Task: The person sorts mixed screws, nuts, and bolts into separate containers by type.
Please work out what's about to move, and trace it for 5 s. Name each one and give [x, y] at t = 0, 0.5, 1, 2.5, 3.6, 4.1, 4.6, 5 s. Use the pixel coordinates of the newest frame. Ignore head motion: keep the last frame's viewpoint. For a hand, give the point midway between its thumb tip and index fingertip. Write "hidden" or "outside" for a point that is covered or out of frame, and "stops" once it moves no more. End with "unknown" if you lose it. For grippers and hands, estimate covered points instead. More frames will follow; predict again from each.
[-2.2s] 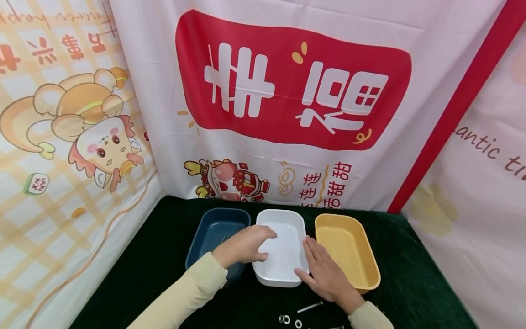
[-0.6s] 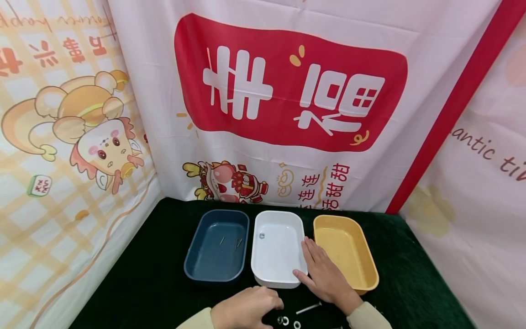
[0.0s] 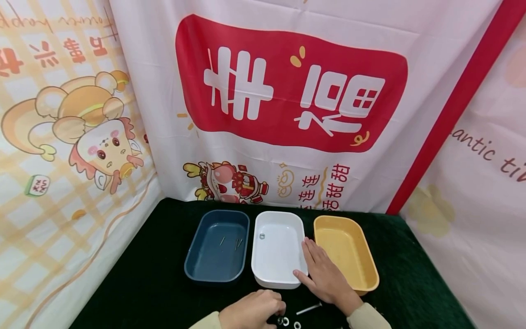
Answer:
silver hex nut: [280, 321] [280, 321] [280, 320] [275, 284] [276, 247] stops
left hand: [277, 324] [278, 323] [278, 322] [270, 287] [273, 249] [275, 247] [277, 263] [279, 278]

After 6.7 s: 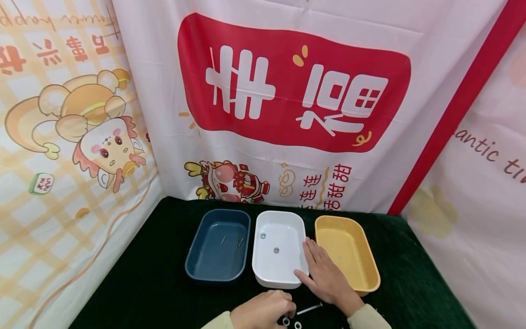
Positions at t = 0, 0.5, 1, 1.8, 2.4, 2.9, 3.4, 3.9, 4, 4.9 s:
silver hex nut: [286, 321] [286, 321] [286, 317] [279, 266] [275, 249] [272, 245] stops
left hand: [287, 325] [287, 324] [285, 319] [279, 269] [273, 253] [269, 245] [270, 247] [281, 264] [283, 268] [294, 314]

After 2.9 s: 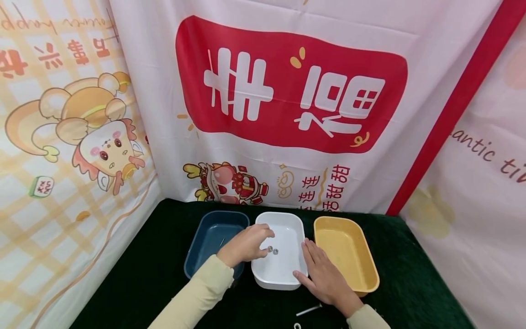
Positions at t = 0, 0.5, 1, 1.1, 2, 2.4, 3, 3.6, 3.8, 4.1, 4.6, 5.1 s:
silver hex nut: [297, 326] [297, 326] [297, 326] [297, 326] [297, 326] [297, 326] [297, 326] [295, 327] [292, 326] [288, 324] [280, 297] [274, 263]
left hand: [268, 246] [269, 247] [280, 264] [282, 268] [293, 314] [296, 326] [298, 328] outside outside [289, 327] [277, 300] [272, 265]

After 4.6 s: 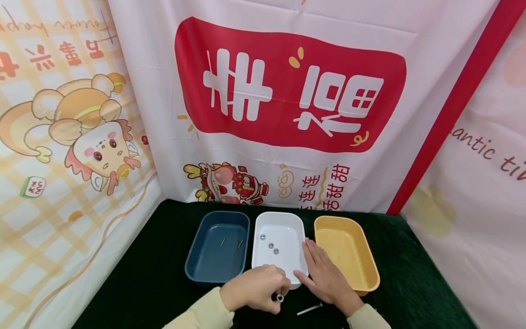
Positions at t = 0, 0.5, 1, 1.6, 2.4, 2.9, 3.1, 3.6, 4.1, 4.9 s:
silver hex nut: [280, 298] [274, 263] [268, 256] [261, 249] stops
left hand: [277, 300] [272, 266] [268, 248] [268, 244] [292, 278] [304, 318] [305, 327] outside outside outside

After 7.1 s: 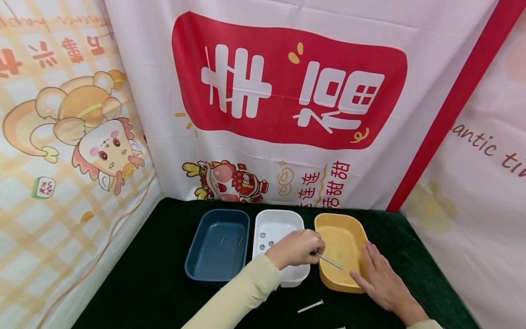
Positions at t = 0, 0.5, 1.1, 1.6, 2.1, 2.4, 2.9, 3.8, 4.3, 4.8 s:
long silver bolt: [329, 260] [328, 249] [325, 259] stops
left hand: [314, 257] [314, 248] [326, 240] [316, 238] [311, 250] [309, 263] [301, 290] [293, 310] stops

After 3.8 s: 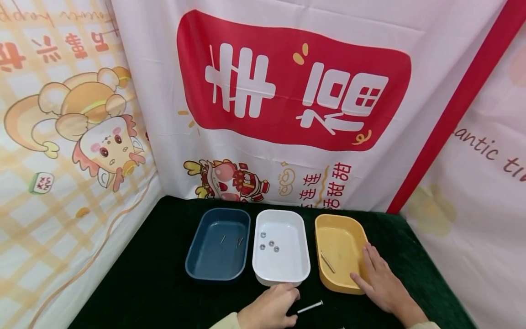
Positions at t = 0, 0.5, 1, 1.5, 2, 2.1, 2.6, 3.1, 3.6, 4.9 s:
long silver bolt: [310, 307] [310, 307] [311, 305] [310, 306] [311, 308] [312, 309] [314, 315] [318, 312] [325, 289] [341, 260]
left hand: [293, 311] [296, 311] [297, 311] [296, 311] [295, 312] [296, 313] [298, 318] [302, 315] [309, 289] [331, 248]

